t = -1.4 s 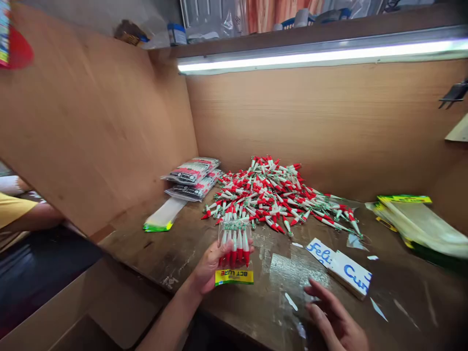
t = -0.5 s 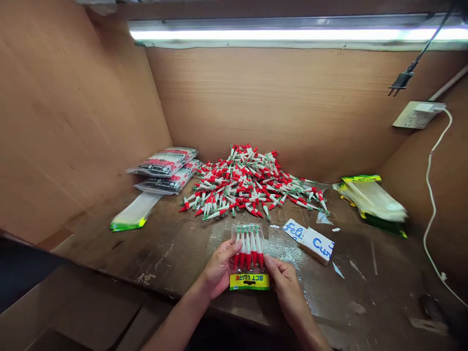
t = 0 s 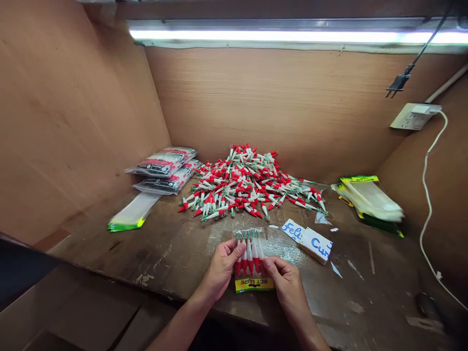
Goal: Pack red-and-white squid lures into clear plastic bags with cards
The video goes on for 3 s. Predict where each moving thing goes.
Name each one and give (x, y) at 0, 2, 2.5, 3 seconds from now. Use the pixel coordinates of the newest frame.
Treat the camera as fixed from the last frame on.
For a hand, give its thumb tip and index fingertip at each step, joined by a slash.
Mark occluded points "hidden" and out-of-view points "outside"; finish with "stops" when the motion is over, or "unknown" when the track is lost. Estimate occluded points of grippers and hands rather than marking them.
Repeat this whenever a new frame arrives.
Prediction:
filled bag of squid lures: (252, 259) (123, 210) stops
clear bag with yellow header: hidden (366, 188) (371, 172) (377, 155)
left hand: (248, 246)/(252, 248) (250, 227)/(258, 226) (249, 227)/(256, 227) (251, 228)/(256, 230)
right hand: (265, 260)/(259, 268) (343, 188)/(349, 188) unknown

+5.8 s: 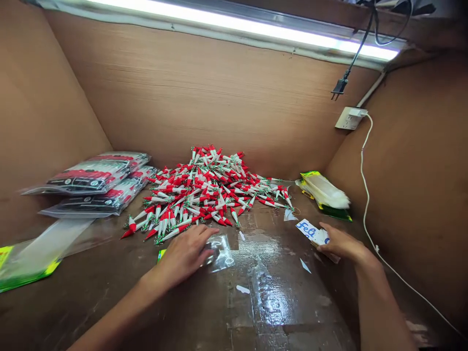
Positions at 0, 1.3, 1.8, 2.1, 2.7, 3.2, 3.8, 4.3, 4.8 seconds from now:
clear bag with yellow header: (205, 254) (182, 257) stops
white card sleeve with blue lettering: hidden (236, 246) (234, 252) (231, 250) (237, 254) (236, 255) (235, 257) (237, 257) (240, 253)
red-and-white squid lure: hidden (282, 209) (274, 220) (269, 225) (258, 244) (255, 246) (247, 264) stops
red-and-white squid lure: hidden hidden (296, 205) (296, 205) (296, 205) (296, 205) (296, 205) (296, 204) (306, 199)
left hand: (209, 250)/(219, 233) (229, 262)/(233, 230) (224, 237)/(233, 247) (221, 228)/(232, 247) (232, 273)/(244, 236) (229, 275)/(243, 239) (228, 277)/(243, 239) (230, 275)/(243, 240) (229, 270)/(246, 238)

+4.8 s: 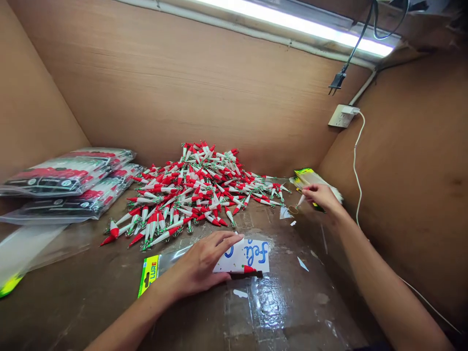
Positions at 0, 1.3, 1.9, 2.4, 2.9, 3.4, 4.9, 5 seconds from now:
red-and-white squid lure: (303, 197) (257, 247) (257, 246) (254, 262) (251, 267) stops
left hand: (225, 275)/(243, 240) (231, 282)/(242, 242) (230, 281)/(242, 242) (232, 283)/(243, 244) (230, 281)/(243, 243) (228, 284)/(240, 245) (227, 244)/(233, 230) (229, 247)/(234, 232)
right hand: (298, 191)/(301, 192) (268, 246)/(268, 246) (267, 246)/(264, 247) (254, 259)/(249, 259) (255, 255)/(249, 252) (259, 202)/(255, 198) (276, 219)/(278, 215) (276, 219)/(277, 216)

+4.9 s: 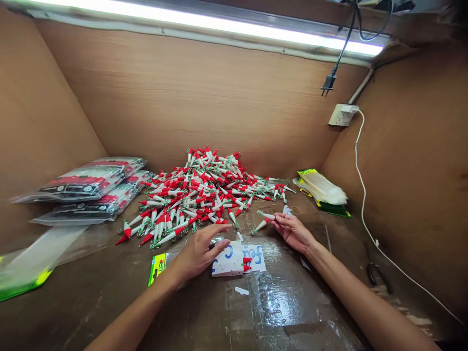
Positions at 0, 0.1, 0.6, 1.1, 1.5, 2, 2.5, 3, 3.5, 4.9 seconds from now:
red-and-white squid lure: (268, 216) (268, 215) (261, 223) (256, 241) (253, 241) (249, 257) stops
red-and-white squid lure: (261, 225) (264, 227) (264, 230) (266, 228) (266, 228) (266, 228) (264, 225) (259, 237) (251, 249) (247, 254)
left hand: (227, 242)/(233, 228) (229, 244)/(234, 230) (231, 283)/(239, 239) (228, 277)/(239, 235) (229, 277)/(239, 235) (230, 280)/(241, 238) (230, 282)/(241, 239) (231, 283)/(241, 239) (231, 283)/(241, 239) (229, 287)/(240, 241)
right hand: (276, 219)/(278, 215) (275, 218)/(277, 215) (272, 221)/(273, 224) (265, 231)/(269, 236) (262, 237)/(263, 239) (257, 251)/(253, 249) (269, 229)/(266, 230) (267, 239)/(264, 238) (257, 251)/(255, 249) (234, 200)/(232, 195)

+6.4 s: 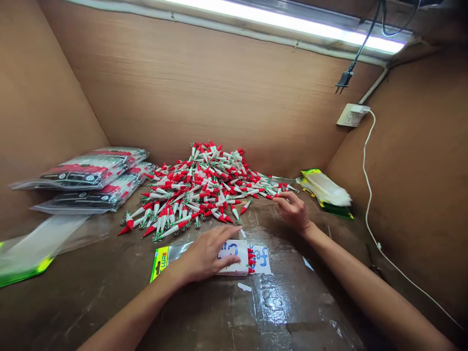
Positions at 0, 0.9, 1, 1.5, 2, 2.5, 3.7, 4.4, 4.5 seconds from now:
white card sleeve with blue lettering: (240, 258) (242, 258) (242, 258) (242, 258) (242, 257) (241, 258) (243, 246) (243, 251) (244, 251)
red-and-white squid lure: (251, 271) (251, 271) (251, 271) (251, 271) (251, 271) (251, 271) (254, 259) (255, 264) (255, 264)
red-and-white squid lure: (251, 263) (251, 263) (251, 263) (251, 263) (251, 263) (251, 263) (254, 252) (256, 257) (256, 257)
red-and-white squid lure: (251, 256) (251, 256) (251, 256) (251, 256) (251, 256) (251, 256) (253, 245) (255, 251) (255, 251)
red-and-white squid lure: (250, 251) (250, 251) (250, 251) (250, 251) (250, 251) (250, 251) (253, 238) (254, 244) (254, 244)
red-and-white squid lure: (273, 198) (272, 208) (277, 205) (267, 215) (266, 229) (264, 232) (267, 230) (258, 237) (257, 238)
red-and-white squid lure: hidden (256, 218) (256, 218) (264, 226) stops
left hand: (237, 268)/(243, 232) (261, 217)/(262, 219) (261, 218)/(261, 216) (238, 242)/(241, 230) (239, 251)/(242, 231) (240, 263)/(243, 234) (236, 265)/(243, 227) (237, 271)/(244, 231) (237, 272)/(245, 232)
right hand: (281, 202)/(273, 201) (283, 221)/(273, 220) (286, 216)/(278, 214) (280, 218)/(278, 212) (284, 238)/(281, 236) (282, 243)/(278, 240) (277, 229)/(281, 231) (267, 239)/(267, 239) (265, 240)/(265, 240)

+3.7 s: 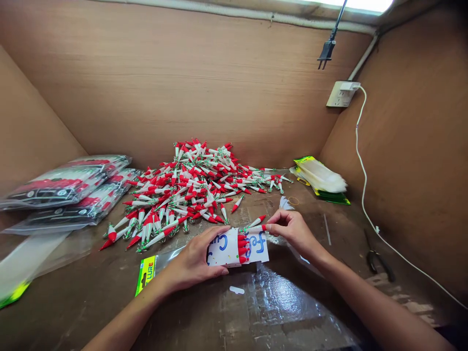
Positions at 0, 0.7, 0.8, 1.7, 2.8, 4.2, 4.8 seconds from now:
clear bag with yellow header: (166, 263) (166, 263) (166, 263) (166, 263) (182, 317) (203, 263) (205, 267)
white card sleeve with blue lettering: (232, 248) (233, 253) (234, 253) (236, 254) (265, 283) (282, 288) (262, 296)
red-and-white squid lure: (255, 229) (246, 237) (246, 237) (244, 239) hidden hidden hidden
left hand: (224, 270)/(229, 229) (225, 275)/(232, 232) (226, 276)/(233, 234) (231, 273)/(235, 235) outside (228, 286)/(226, 276) (236, 293)/(242, 270)
right hand: (266, 227)/(270, 228) (256, 238)/(256, 238) (255, 239)/(255, 239) (259, 231)/(259, 236) (265, 303)/(254, 266) (302, 314)/(289, 267) (282, 322)/(265, 270)

